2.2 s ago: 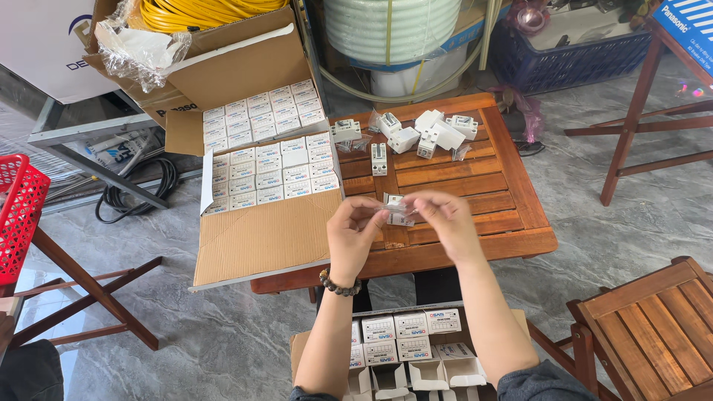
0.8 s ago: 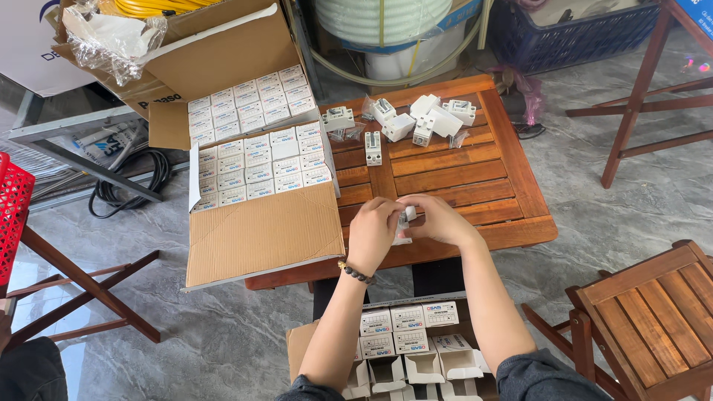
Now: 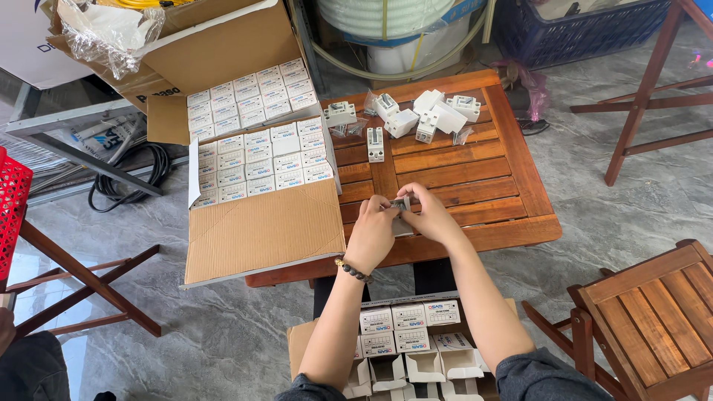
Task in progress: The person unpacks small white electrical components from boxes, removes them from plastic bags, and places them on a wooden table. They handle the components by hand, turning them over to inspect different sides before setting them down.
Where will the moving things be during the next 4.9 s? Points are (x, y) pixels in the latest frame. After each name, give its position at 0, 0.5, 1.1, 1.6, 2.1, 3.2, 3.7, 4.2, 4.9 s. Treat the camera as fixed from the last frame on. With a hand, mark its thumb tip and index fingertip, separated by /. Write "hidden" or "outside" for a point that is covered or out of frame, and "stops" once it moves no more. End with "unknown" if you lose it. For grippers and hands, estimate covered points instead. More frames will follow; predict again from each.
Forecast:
left hand: (386, 222)/(397, 217) (361, 211)/(374, 200) (380, 224)/(389, 211) (379, 232)/(389, 198) (389, 222)/(383, 196) (383, 210)/(394, 206) stops
right hand: (401, 216)/(397, 198) (402, 213)/(395, 200) (398, 207)/(392, 199) (415, 193)/(415, 184) (420, 212)/(402, 207) (409, 204)/(399, 206) stops

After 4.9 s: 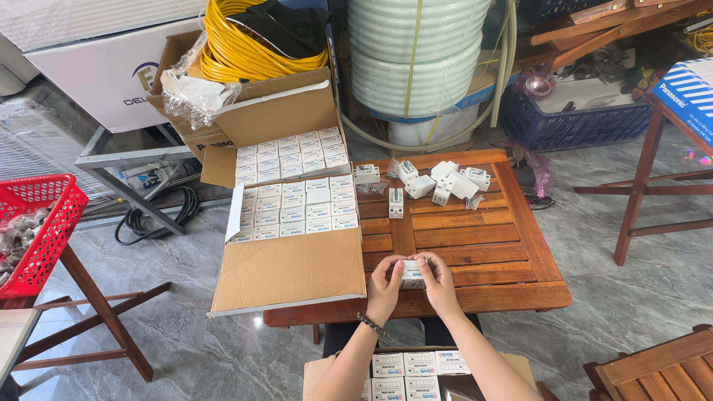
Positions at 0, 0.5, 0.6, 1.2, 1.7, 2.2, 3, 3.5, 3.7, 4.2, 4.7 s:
small white product box: (411, 274) (411, 273) (412, 274) (411, 273) (411, 273) (418, 276) (383, 327) (390, 340) (432, 355) (458, 378) (452, 385)
left hand: (400, 260)/(408, 259) (399, 259)/(404, 254) (399, 259)/(406, 254) (406, 265)/(409, 259) (414, 270)/(411, 259) (408, 286)/(410, 269) (376, 346)/(377, 316) (391, 359)/(386, 326) (425, 376)/(419, 338) (449, 396)/(465, 381) outside/(407, 392)
right hand: (421, 259)/(413, 261) (421, 260)/(414, 260) (420, 260)/(414, 257) (420, 260)/(411, 258) (420, 259)/(411, 259) (416, 264)/(408, 257) outside/(419, 399) outside outside stops

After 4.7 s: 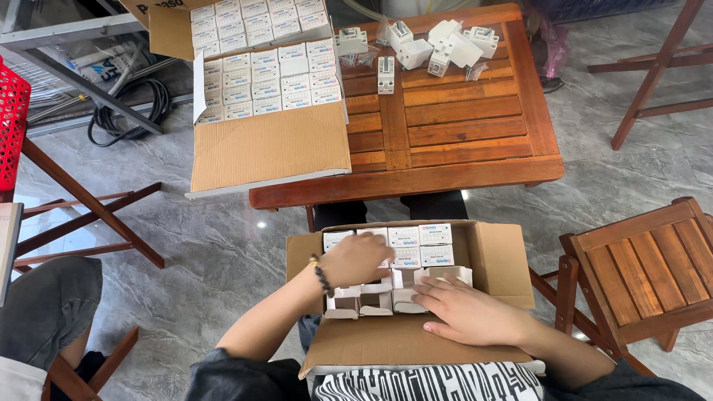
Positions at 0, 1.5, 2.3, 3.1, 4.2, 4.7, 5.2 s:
small white product box: (375, 285) (397, 116) stops
white circuit breaker: (439, 62) (439, 62) (442, 57) (455, 68) (395, 173) stops
left hand: (392, 273)/(394, 259) (400, 145)/(382, 104) (390, 166)/(376, 141) (391, 163)/(378, 139) (409, 198)/(390, 147) (400, 192)/(393, 157) (405, 192)/(400, 161)
right hand: (424, 328)/(414, 300) (396, 129)/(397, 100) (436, 76)/(441, 60) (458, 69)/(489, 48) (403, 157)/(393, 150) (387, 167)/(385, 151) (393, 165)/(385, 155)

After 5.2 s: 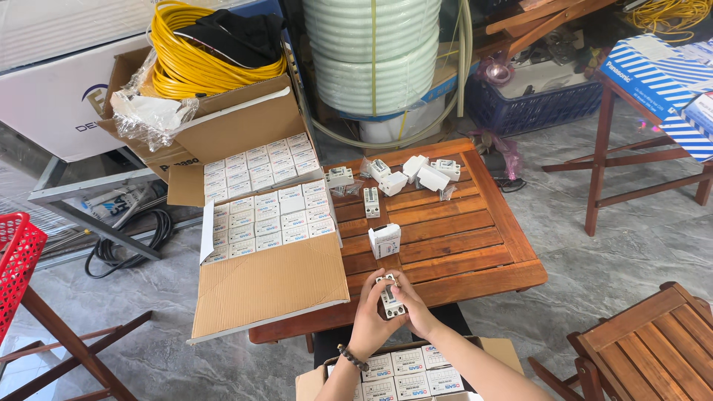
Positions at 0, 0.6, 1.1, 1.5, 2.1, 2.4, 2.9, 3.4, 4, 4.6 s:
white circuit breaker: (391, 296) (393, 297) (394, 296) (398, 294) (403, 291) (401, 294) (402, 298) (400, 297) (398, 285) (402, 283)
left hand: (407, 314)/(397, 283) (407, 313)/(398, 285) (406, 311)/(398, 288) (400, 299)/(402, 284) (391, 292)/(397, 287) (406, 303)/(401, 277) (412, 313)/(401, 279) (409, 315)/(406, 299) (406, 305)/(384, 275) (402, 300)/(381, 271)
right hand: (391, 286)/(382, 275) (392, 286)/(382, 275) (393, 287)/(382, 274) (397, 286)/(385, 272) (390, 294)/(387, 277) (399, 280)/(388, 276) (398, 281)/(388, 277) (397, 284)/(388, 277) (395, 293)/(391, 269) (415, 272)/(402, 270)

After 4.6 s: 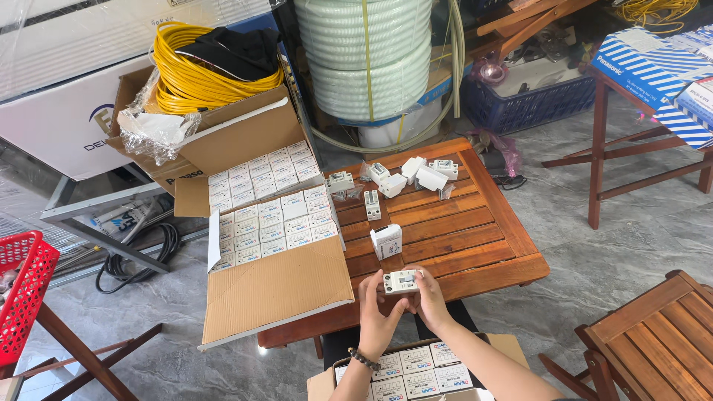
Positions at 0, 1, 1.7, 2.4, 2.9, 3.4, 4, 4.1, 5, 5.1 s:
white circuit breaker: (402, 282) (396, 302) (387, 299) (404, 287) (402, 287) (400, 290) stops
left hand: (405, 299)/(383, 272) (404, 306)/(406, 292) (395, 293)/(385, 278) (405, 301)/(389, 271) (404, 300)/(391, 289) (409, 302)/(392, 287) (417, 311)/(399, 277) (419, 313)/(398, 275) (418, 312)/(405, 285) (417, 312)/(407, 291)
right hand: (416, 272)/(403, 271) (403, 280)/(394, 288) (395, 286)/(390, 296) (406, 284)/(408, 275) (392, 296)/(402, 265) (398, 288)/(400, 266) (402, 283)/(405, 271) (401, 285)/(400, 272) (398, 286)/(387, 277) (400, 286)/(389, 277)

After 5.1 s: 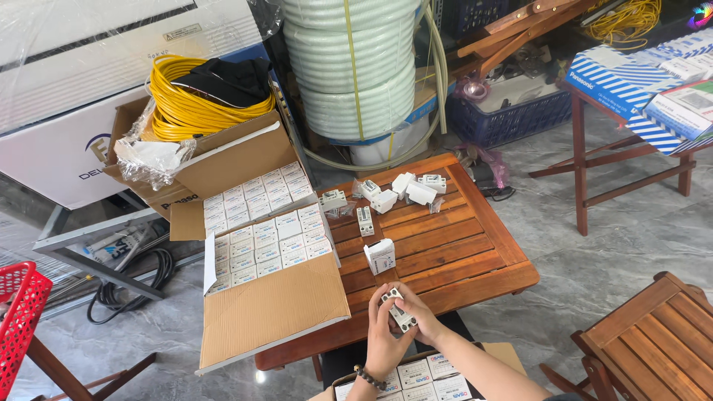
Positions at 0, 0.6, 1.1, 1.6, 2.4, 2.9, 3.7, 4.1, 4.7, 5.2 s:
white circuit breaker: (398, 310) (394, 306) (402, 310) (403, 308) (387, 269) (394, 275) (405, 279) (397, 283) (396, 288) (404, 293)
left hand: (413, 326)/(403, 306) (409, 321)/(383, 290) (414, 326)/(397, 292) (411, 325)/(388, 287) (381, 292)/(355, 261) (370, 295)/(362, 272) (385, 301)/(370, 275) (379, 304)/(363, 275) (368, 301)/(366, 272) (377, 301)/(375, 276)
right hand: (395, 300)/(384, 292) (392, 306)/(381, 283) (396, 299)/(387, 290) (396, 304)/(390, 293) (411, 289)/(410, 247) (419, 297)/(414, 254) (436, 284)/(427, 263) (429, 298)/(418, 253) (426, 298)/(421, 282) (438, 285)/(426, 300)

